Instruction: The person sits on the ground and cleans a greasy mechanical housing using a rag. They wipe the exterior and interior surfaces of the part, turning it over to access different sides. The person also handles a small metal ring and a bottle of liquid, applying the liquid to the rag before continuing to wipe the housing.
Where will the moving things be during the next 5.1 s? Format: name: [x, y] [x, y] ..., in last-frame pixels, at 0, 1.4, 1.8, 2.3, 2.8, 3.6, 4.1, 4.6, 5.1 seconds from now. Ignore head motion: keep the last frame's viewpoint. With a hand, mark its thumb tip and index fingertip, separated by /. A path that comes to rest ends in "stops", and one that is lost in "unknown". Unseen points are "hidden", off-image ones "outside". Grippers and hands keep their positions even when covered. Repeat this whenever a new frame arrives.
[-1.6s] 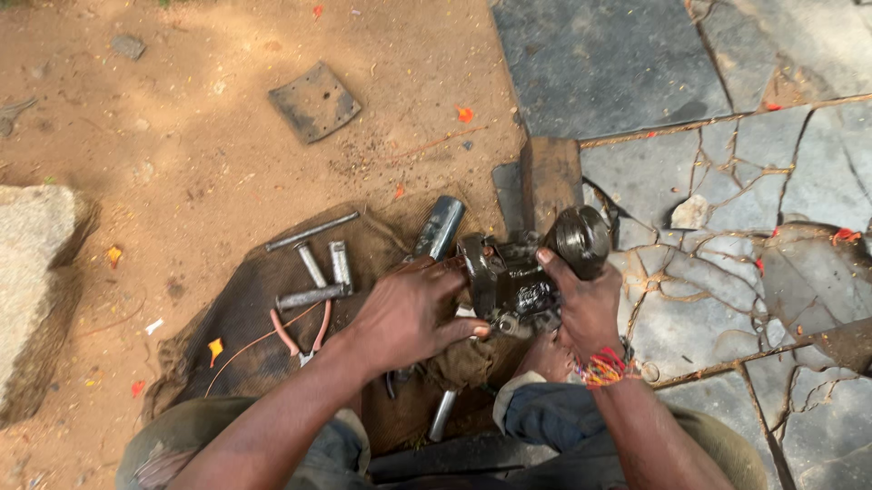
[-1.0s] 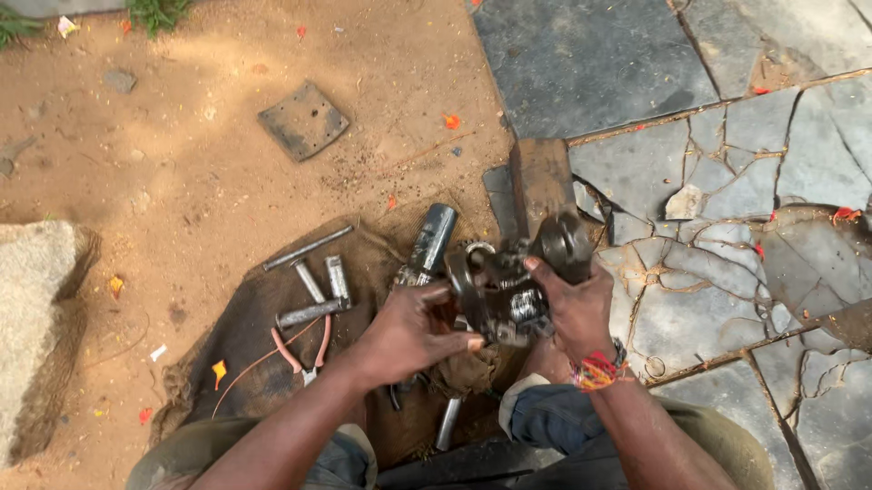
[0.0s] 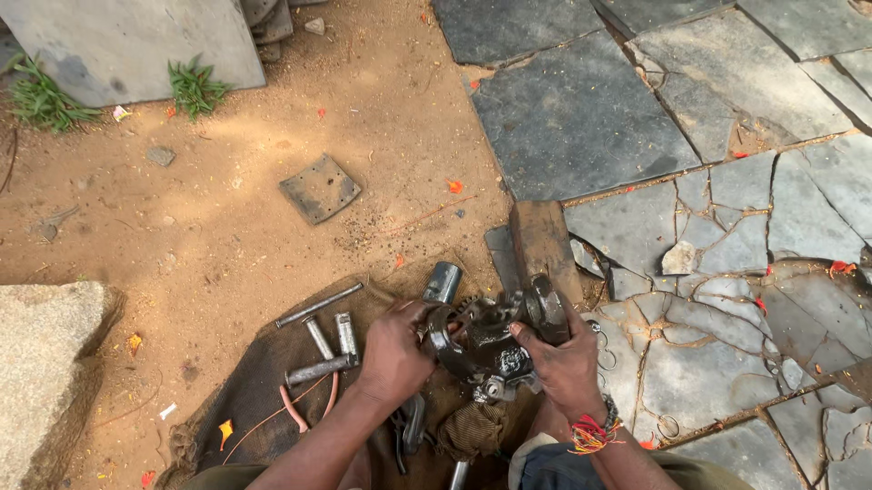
greasy dark metal yoke housing: [493, 336] [507, 353] [510, 342] [514, 358] [508, 354] [528, 315] [532, 316] [548, 320] [466, 351]
left hand: [412, 343]/[437, 308] [473, 392]/[475, 336] [473, 386]/[474, 329] [467, 394]/[463, 344] [473, 358]/[436, 310] [459, 347]/[495, 334] [480, 363]/[460, 315] [462, 301]/[461, 284] [430, 336]/[429, 324]
right hand: [514, 329]/[530, 301] [532, 341]/[561, 287] [531, 333]/[571, 279] [538, 345]/[566, 290] [532, 345]/[563, 293] [534, 325]/[532, 289] [568, 284]/[598, 245] [584, 300]/[606, 267] [480, 313]/[485, 306]

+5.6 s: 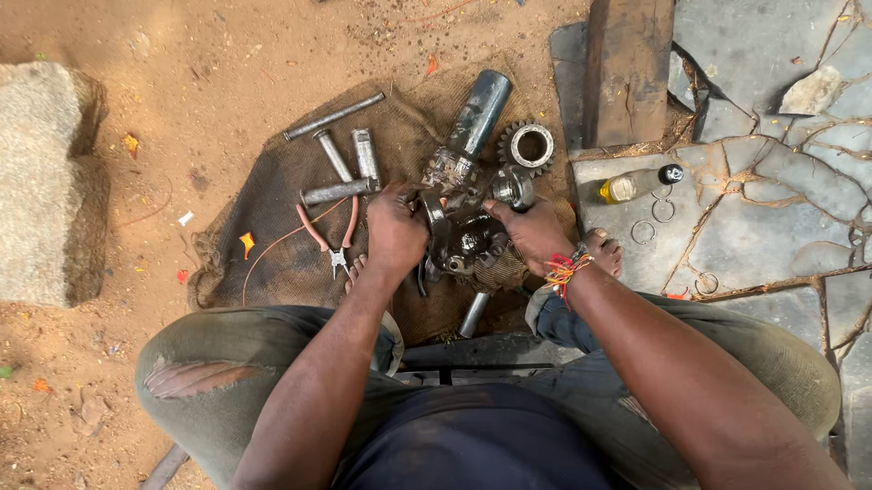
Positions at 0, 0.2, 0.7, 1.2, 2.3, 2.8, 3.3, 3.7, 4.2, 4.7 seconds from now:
greasy dark metal yoke housing: [471, 229] [457, 218] [439, 204] [436, 206] [427, 204] [426, 213] [423, 216] [417, 211] [419, 218] [422, 210]
left hand: [424, 209]/[429, 191] [419, 203]/[422, 183] [394, 223]/[390, 225] [380, 217]/[375, 220] [373, 246]/[375, 233] [388, 254]/[379, 249] [388, 254]/[378, 250] [383, 225]/[365, 215] [384, 261]/[377, 258] [391, 266]/[389, 264]
right hand: [490, 205]/[494, 208] [484, 203]/[488, 183] [476, 196]/[473, 159] [466, 195]/[469, 172] [456, 194]/[462, 172] [456, 197]/[460, 172] [452, 202]/[454, 178] [448, 211]/[450, 183] [450, 216]/[452, 181] [464, 214]/[460, 186]

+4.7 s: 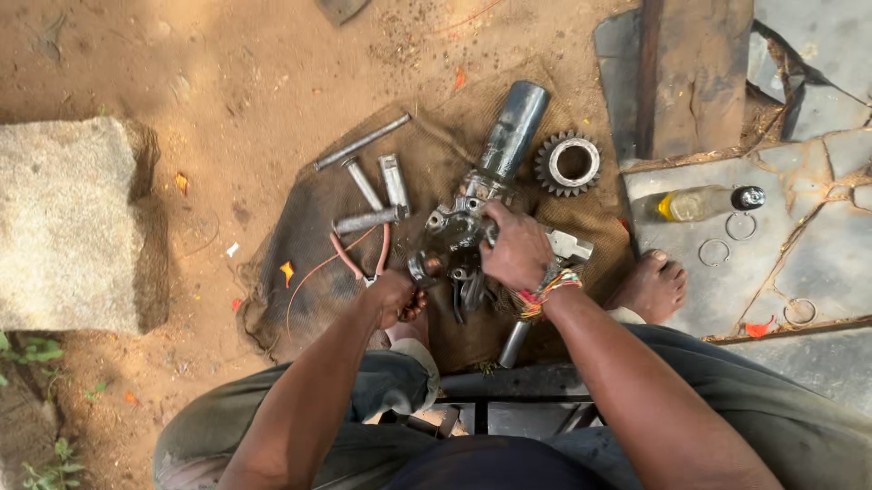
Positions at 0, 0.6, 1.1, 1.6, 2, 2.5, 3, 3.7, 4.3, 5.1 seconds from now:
greasy dark metal yoke housing: [450, 242] [468, 231] [450, 231] [454, 228] [448, 240] [447, 234] [455, 237] [473, 215] [452, 162] [301, 238]
left hand: [419, 297]/[418, 293] [435, 285]/[441, 270] [443, 241]/[430, 233] [469, 240]/[455, 232] [480, 220]/[458, 210] [482, 221]/[463, 205] [470, 199]/[461, 216] [434, 212]/[443, 229] [428, 188]/[440, 158] [136, 207]/[211, 134]
right hand: [490, 251]/[488, 220] [495, 227]/[494, 193] [499, 231]/[493, 202] [466, 295]/[465, 272] [479, 273]/[480, 267] [480, 285]/[473, 261] [461, 278]/[462, 256] [490, 206]/[502, 191] [503, 246]/[512, 221] [393, 405]/[371, 385]

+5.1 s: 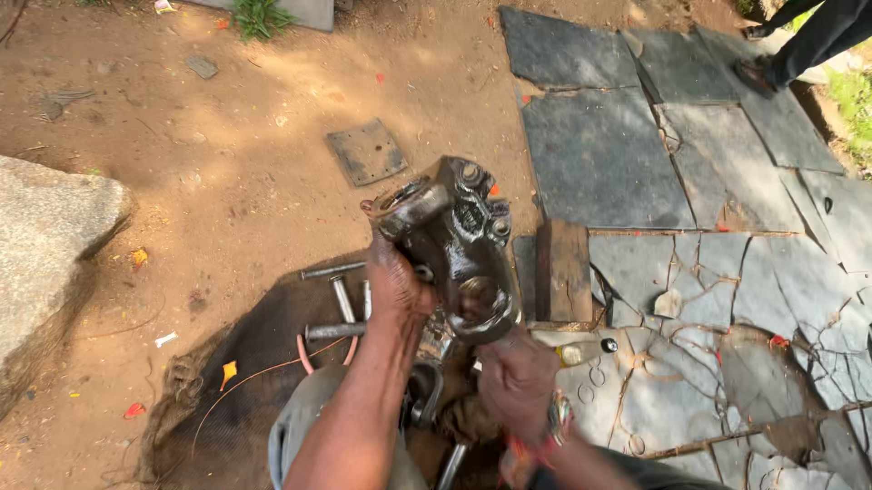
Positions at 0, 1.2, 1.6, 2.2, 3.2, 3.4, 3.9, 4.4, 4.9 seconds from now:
greasy dark metal yoke housing: [452, 242] [437, 233] [436, 234] [463, 206] [437, 248] [440, 258] [453, 270] [423, 263] [415, 218]
small dark strip of emery cloth: hidden hidden hidden hidden [468, 345] [485, 366] [434, 334] [411, 371] hidden
left hand: [377, 204]/[412, 189] [348, 203]/[390, 199] [352, 208]/[389, 205] [394, 192]/[423, 219] [366, 213]/[394, 194] [384, 209]/[397, 201] [417, 222]/[417, 201] [374, 234]/[406, 212] [366, 203]/[417, 191]

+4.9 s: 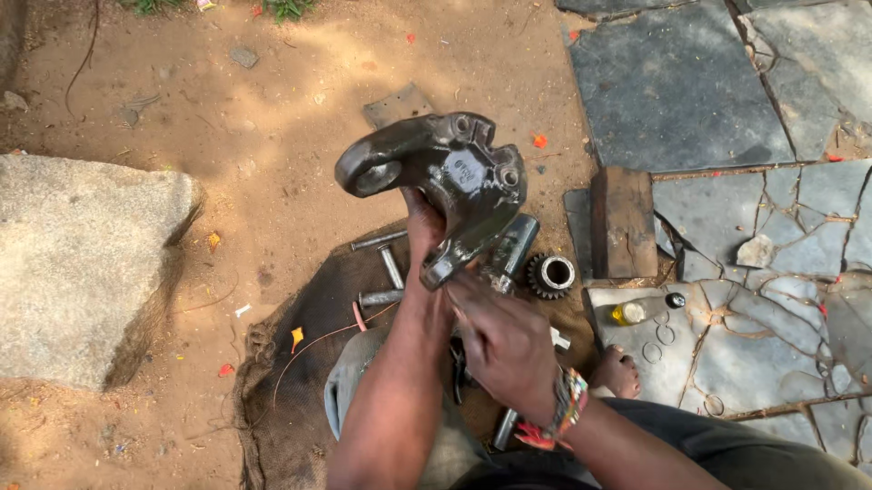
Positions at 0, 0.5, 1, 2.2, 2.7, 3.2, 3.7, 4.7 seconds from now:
greasy dark metal yoke housing: [450, 184] [465, 199] [446, 212] [473, 215] [474, 229] [484, 238] [485, 213] [482, 229]
small dark strip of emery cloth: hidden hidden hidden [481, 335] [474, 352] [462, 315] [463, 301] [458, 302]
left hand: [399, 173]/[450, 156] [427, 184]/[466, 169] [396, 190]/[431, 177] [434, 204]/[440, 195] [445, 210]/[446, 198] [462, 220]/[469, 206] [456, 214]/[466, 199] [455, 227]/[461, 210]
right hand: [470, 316]/[456, 288] [483, 325]/[487, 305] [494, 319]/[469, 315] [488, 331]/[487, 345] [494, 355]/[484, 360] [479, 338]/[465, 328] [481, 328]/[467, 342] [483, 327]/[473, 327]

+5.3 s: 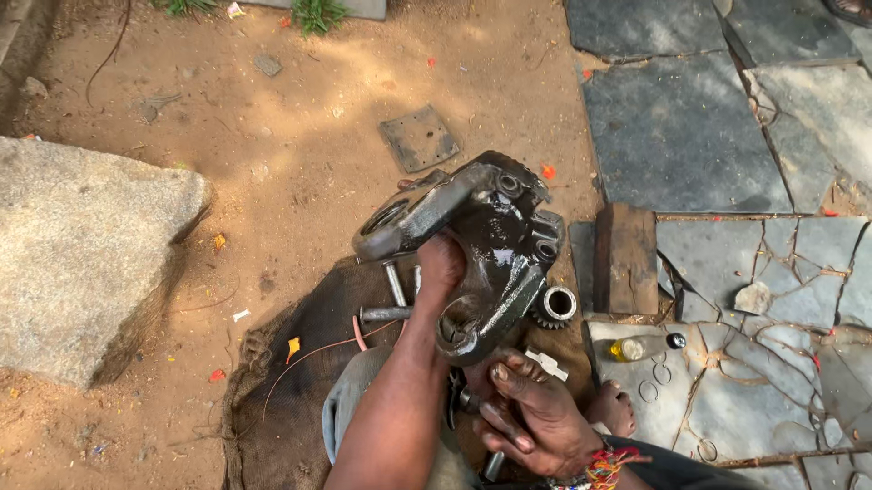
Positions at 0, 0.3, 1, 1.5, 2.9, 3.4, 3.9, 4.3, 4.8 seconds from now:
greasy dark metal yoke housing: [480, 245] [493, 256] [485, 247] [492, 265] [496, 256] [529, 277] [571, 288] [644, 335] [749, 349]
small dark strip of emery cloth: [480, 367] [475, 327] [464, 325] [471, 340] [473, 331] [605, 302] [598, 303] [591, 303] [700, 301]
left hand: [454, 240]/[459, 232] [457, 232]/[463, 224] [443, 237]/[467, 219] [464, 236]/[469, 220] [463, 239]/[470, 222] [475, 210]/[486, 217] [566, 238]/[535, 247] [581, 254]/[570, 249] [616, 328]/[594, 321]
right hand: [506, 376]/[497, 374] [483, 360]/[471, 362] [489, 359]/[475, 358] [484, 374]/[468, 368] [490, 352]/[477, 351] [618, 319]/[608, 308] [570, 311]/[545, 288] [625, 326]/[577, 309] [737, 325]/[682, 320]

